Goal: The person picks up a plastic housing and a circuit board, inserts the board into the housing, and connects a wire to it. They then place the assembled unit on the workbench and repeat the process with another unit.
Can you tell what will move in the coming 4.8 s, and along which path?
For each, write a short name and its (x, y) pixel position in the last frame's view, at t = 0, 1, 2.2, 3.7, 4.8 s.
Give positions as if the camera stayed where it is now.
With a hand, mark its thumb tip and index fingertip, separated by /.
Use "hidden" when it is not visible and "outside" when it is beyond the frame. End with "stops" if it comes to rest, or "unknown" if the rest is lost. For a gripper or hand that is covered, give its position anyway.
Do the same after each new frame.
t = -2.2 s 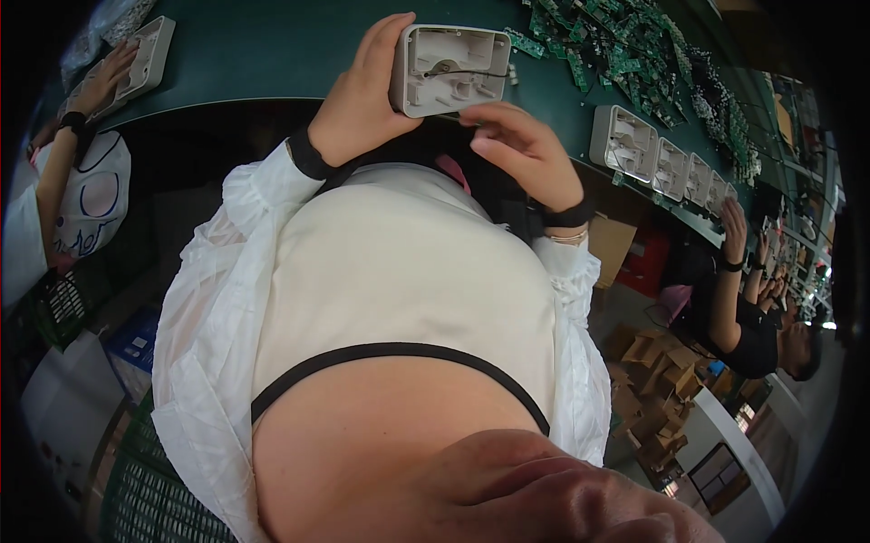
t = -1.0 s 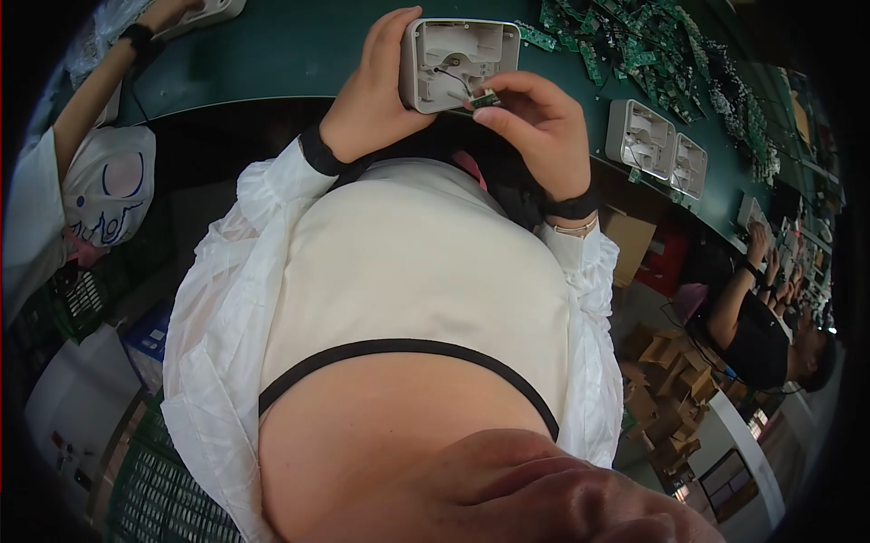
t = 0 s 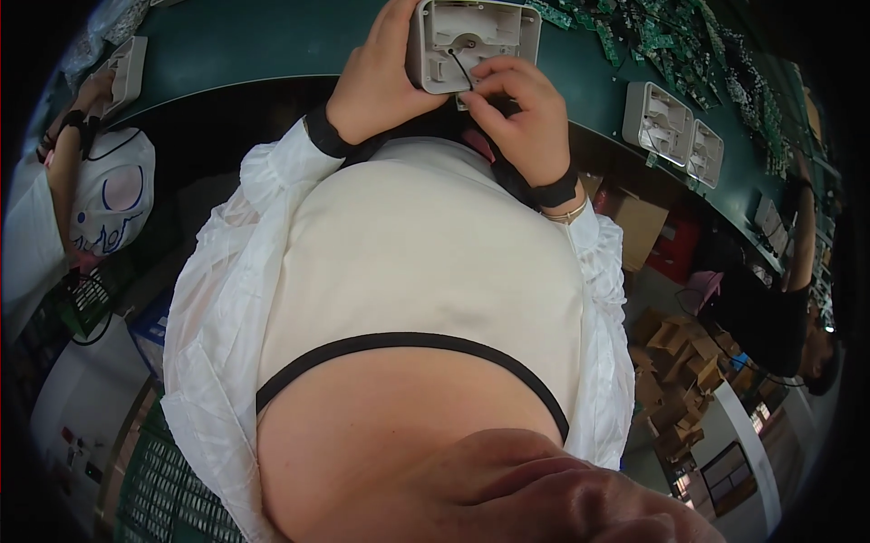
white plastic housing: (474, 45) (623, 110) (728, 175) stops
green circuit board with wire: (464, 102) (576, 144) hidden hidden hidden
white housing with wired board: (659, 122) (659, 122) (750, 201) (747, 193) (747, 193)
white housing with wired board: (704, 153) (704, 153) (763, 225) (758, 215) (758, 215)
left hand: (462, 88)/outside (440, 98)/outside outside (405, 78)/(439, 50) (442, 88)/outside
right hand: (469, 101)/(475, 81) (584, 140)/(583, 129) (707, 173)/(713, 165) (730, 36)/(729, 46) (528, 64)/(528, 54)

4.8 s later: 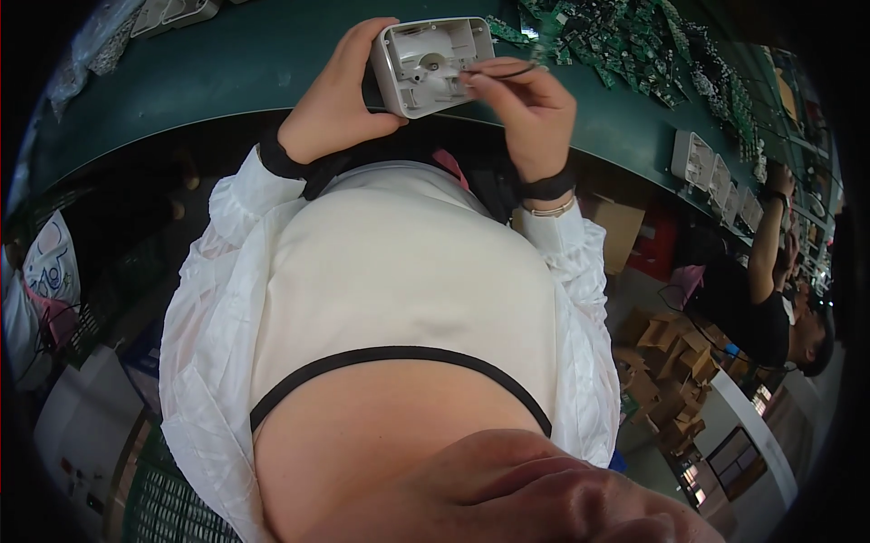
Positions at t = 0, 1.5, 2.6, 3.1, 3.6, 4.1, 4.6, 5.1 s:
white plastic housing: (434, 65) (440, 71) (433, 69) (441, 72) (431, 73) (439, 73) (511, 94) (632, 155)
green circuit board with wire: (523, 68) (513, 52) (502, 73) (466, 105) (413, 152) (421, 145) hidden hidden
left hand: (402, 111)/(398, 23) (399, 118)/(408, 29) (399, 116)/(394, 25) (411, 116)/(406, 23) (406, 127)/(388, 35) (408, 126)/(397, 37) (469, 139)/(480, 45) (575, 125)/(606, 92)
right hand: (482, 80)/(481, 70) (505, 65)/(536, 37) (506, 92)/(495, 58) (465, 122)/(460, 84) (435, 152)/(431, 132) (439, 128)/(446, 106) (498, 152)/(507, 135) (617, 183)/(622, 177)

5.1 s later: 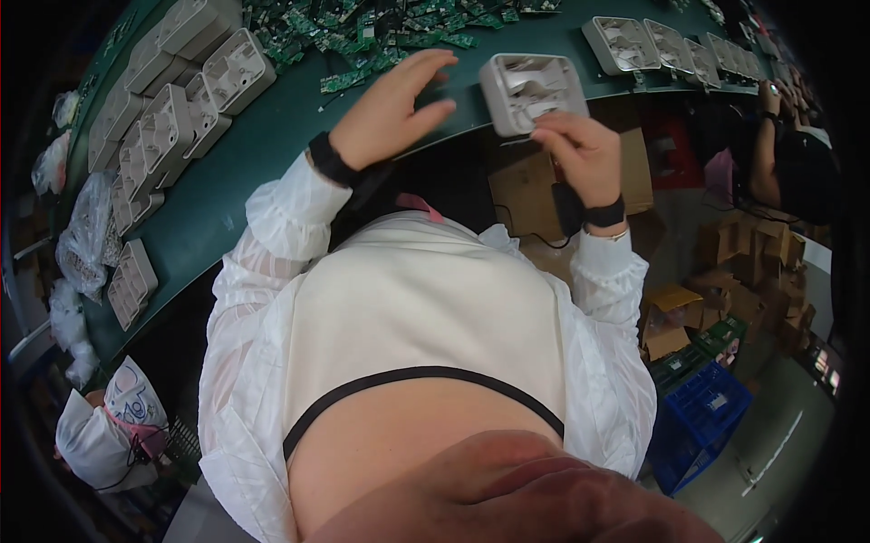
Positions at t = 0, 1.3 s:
white plastic housing: (533, 94) (567, 50)
left hand: (448, 113)/(453, 60) (355, 8)/(364, 10)
right hand: (538, 134)/(539, 123) (587, 85)/(591, 68)

